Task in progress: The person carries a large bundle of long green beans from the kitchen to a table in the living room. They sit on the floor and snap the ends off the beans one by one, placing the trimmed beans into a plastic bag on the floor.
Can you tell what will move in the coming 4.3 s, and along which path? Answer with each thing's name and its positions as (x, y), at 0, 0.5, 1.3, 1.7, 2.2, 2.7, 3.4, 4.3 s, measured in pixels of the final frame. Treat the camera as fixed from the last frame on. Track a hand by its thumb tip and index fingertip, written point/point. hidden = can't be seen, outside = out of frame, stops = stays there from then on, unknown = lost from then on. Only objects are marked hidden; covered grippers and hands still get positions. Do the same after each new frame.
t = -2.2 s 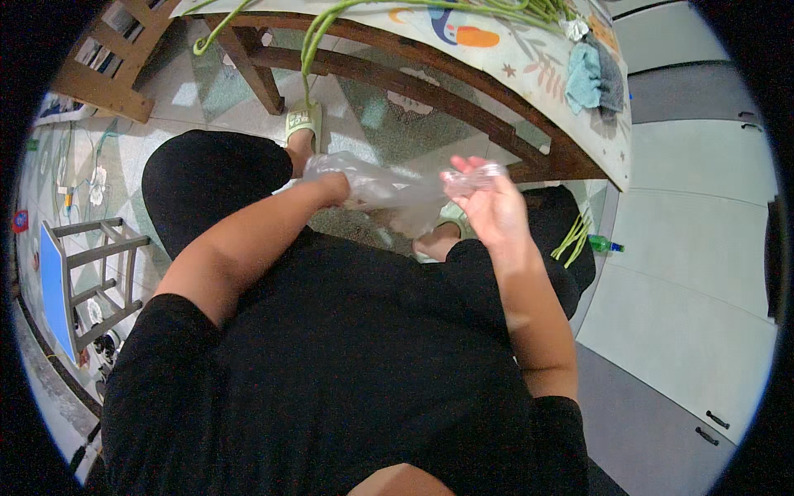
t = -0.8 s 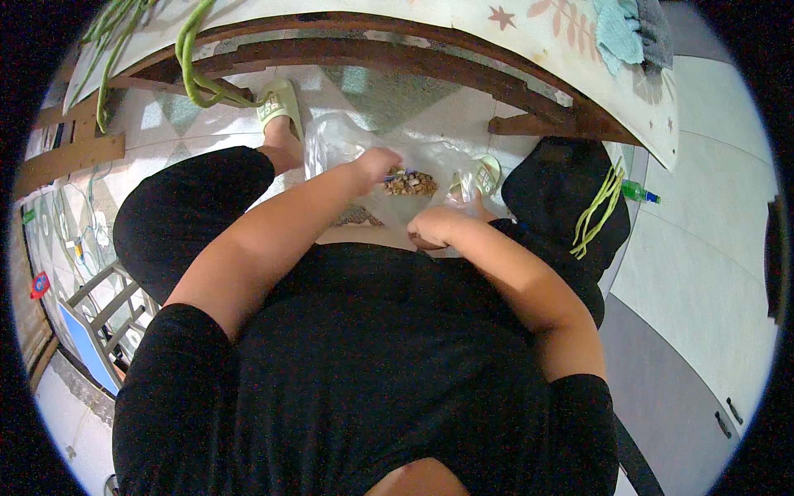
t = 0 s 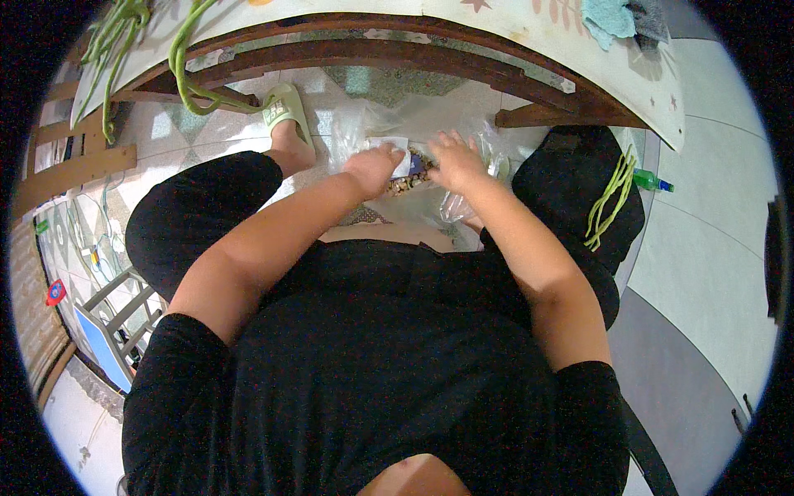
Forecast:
long green bean: (192, 19) (192, 19) (458, 74) (640, 150) (489, 122) (496, 254) (503, 253) (578, 159)
left hand: (382, 186)/(396, 156) (427, 140)/(423, 133) (380, 150)/(368, 120) (364, 214)/(374, 212) (417, 73)/(468, 57) (390, 96)/(420, 76) (413, 178)/(447, 181) (210, 83)/(267, 53)
right hand: (434, 177)/(434, 140) (418, 198)/(426, 173) (564, 93)/(481, 37) (750, 166)/(747, 137) (441, 137)/(428, 114) (498, 129)/(480, 106) (503, 159)/(468, 142) (550, 181)/(512, 169)

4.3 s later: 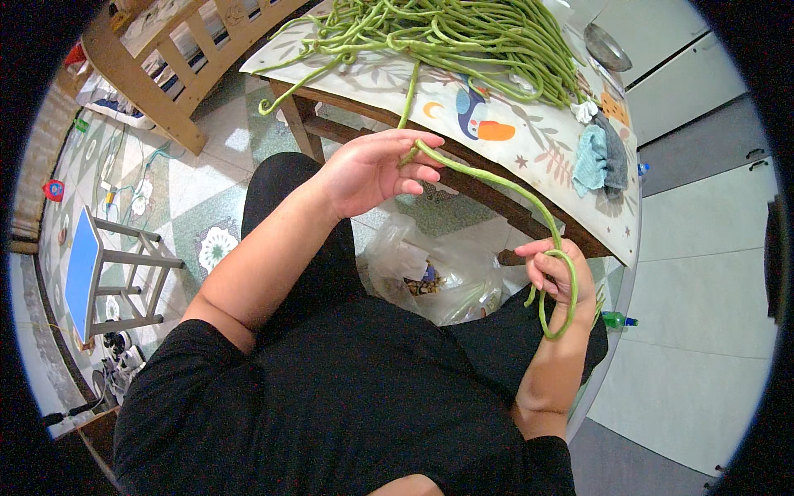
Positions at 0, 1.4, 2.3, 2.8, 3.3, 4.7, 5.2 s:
long green bean: (553, 236) (583, 258) (637, 338) (575, 325) hidden hidden hidden
long green bean: hidden hidden hidden hidden hidden (563, 226) (563, 245)
left hand: (409, 138)/(436, 144) (443, 260)/(442, 258) (431, 261)/(427, 259) (450, 256)/(453, 246) (464, 34)/(475, 22) (473, 247)/(490, 265) (425, 270)/(443, 270)
right hand: (538, 255)/(518, 252) (567, 271)/(556, 253) (625, 346)/(629, 343) (575, 332)/(583, 325) (623, 252)/(633, 245) (606, 207)/(592, 209) (625, 213)/(612, 200)

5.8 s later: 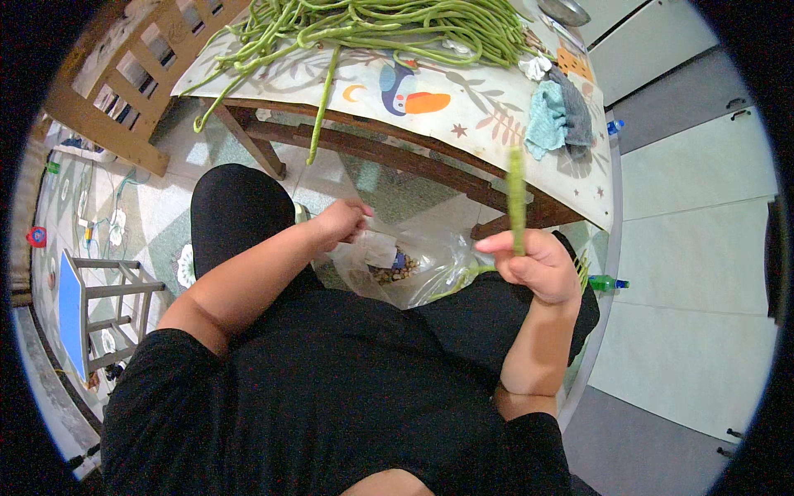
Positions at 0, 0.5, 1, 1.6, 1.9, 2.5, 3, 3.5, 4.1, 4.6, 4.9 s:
long green bean: (517, 238) (468, 258) (480, 241) (499, 243) (471, 235) (451, 230) (476, 219) (608, 276) (568, 318) (578, 279) hidden
left hand: (369, 212)/(374, 215) (416, 202)/(398, 224) (397, 211)/(389, 242) (396, 219)/(391, 225) (420, 232)/(434, 205) (432, 203)/(423, 199) (425, 208)/(424, 205) (398, 252)/(405, 240) (405, 262)/(412, 251) (418, 129)/(434, 116) (387, 30)/(401, 18)
right hand: (513, 266)/(480, 245) (472, 270)/(455, 246) (486, 250)/(472, 227) (494, 246)/(503, 231) (464, 241)/(472, 232) (446, 234)/(451, 221) (498, 219)/(503, 204) (678, 292)/(684, 282) (595, 295)/(603, 291) (574, 284)/(584, 278) (583, 241)/(583, 233)

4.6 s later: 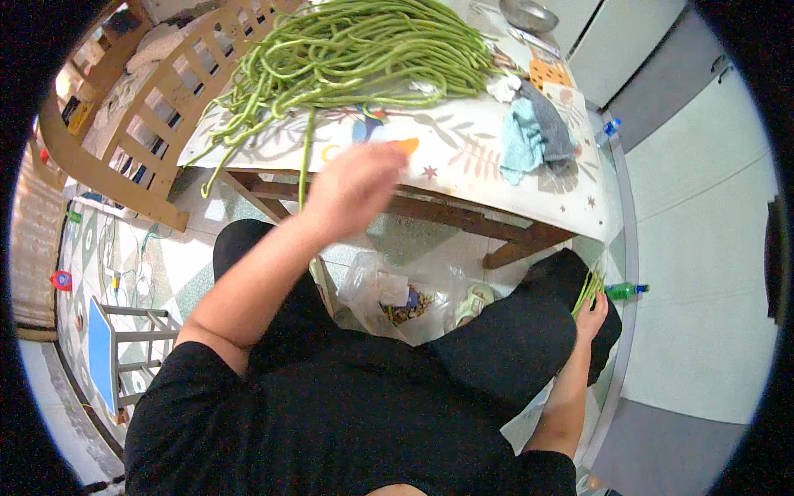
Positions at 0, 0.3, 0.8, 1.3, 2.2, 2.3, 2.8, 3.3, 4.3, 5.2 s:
long green bean: hidden hidden (414, 121) (497, 196) (518, 210) (517, 215) (508, 227) (519, 225) (447, 261) (425, 296)
left hand: (390, 180)/(401, 164) (353, 86)/(364, 71) (398, 127)/(400, 121) (392, 182)/(396, 143) (400, 166)/(401, 132) (411, 181)/(411, 152) (401, 214)/(405, 207) (401, 254)/(395, 270) (381, 247)/(374, 245) (390, 232)/(411, 225)
right hand: (588, 298)/(599, 291) (584, 255)/(583, 247) (483, 187)/(467, 182) (545, 195)/(523, 195) (583, 198)/(555, 200) (580, 200)/(552, 204) (592, 205)/(563, 210) (578, 196)/(555, 204) (439, 276)/(445, 273) (419, 276)/(420, 278)

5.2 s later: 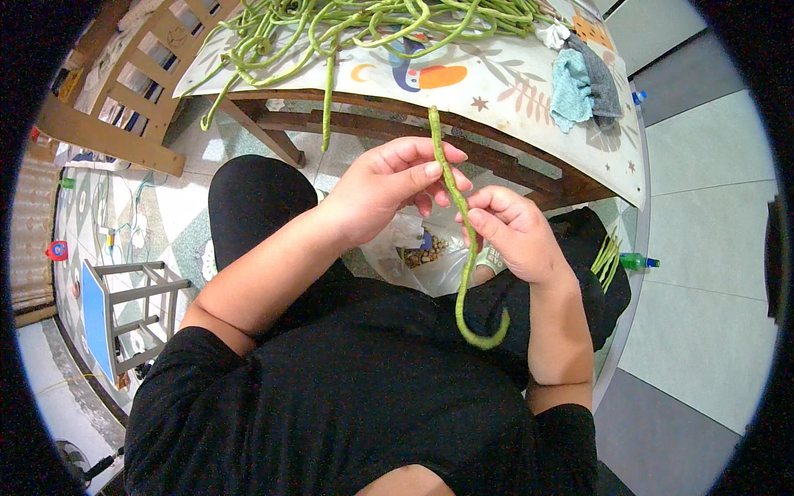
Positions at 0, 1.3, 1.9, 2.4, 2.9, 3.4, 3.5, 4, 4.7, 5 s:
long green bean: (471, 242) (433, 251) (488, 254) (476, 265) (651, 247) (613, 313) (609, 295) (609, 294) hidden hidden
left hand: (439, 163)/(460, 158) (431, 152)/(439, 148) (441, 170)/(452, 137) (441, 181)/(450, 171) (437, 239)/(438, 231) (452, 241)/(448, 237) (463, 243)/(460, 236) (455, 47)/(461, 38) outside outside
right hand: (465, 218)/(464, 221) (432, 226)/(426, 241) (473, 196)/(473, 209) (457, 210)/(452, 228) (721, 284)/(713, 259) (652, 270)/(644, 270) (645, 273)/(645, 272) (642, 241)/(638, 232) (517, 131)/(492, 127) (543, 130)/(519, 130)

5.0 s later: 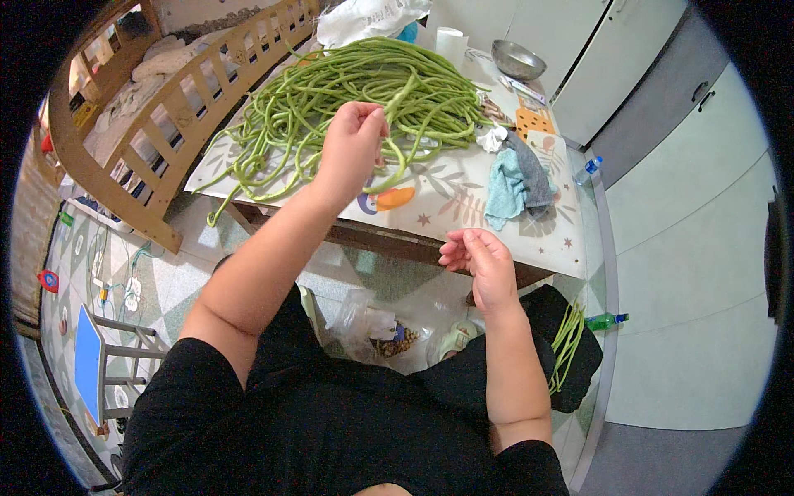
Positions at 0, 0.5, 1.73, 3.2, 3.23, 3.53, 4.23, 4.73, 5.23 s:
long green bean: (399, 99) (461, 195) (495, 290) (487, 311) (476, 312) (477, 309) (487, 287) (591, 322) (582, 359)
left hand: (383, 116)/(385, 113) (435, 332)/(445, 307) (390, 331)/(406, 329) (403, 287)/(407, 293) (406, 293)/(409, 297) (421, 308)/(417, 304) (474, 294)/(469, 293) (388, 327)/(382, 323) (390, 333)/(400, 330)
right hand: (471, 233)/(453, 236) (486, 225)/(466, 231) (520, 227)/(497, 223) (467, 321)/(457, 296) (456, 325)/(449, 298) (444, 313)/(445, 302) (495, 279)/(485, 273) (666, 310)/(665, 287) (613, 300)/(613, 296)

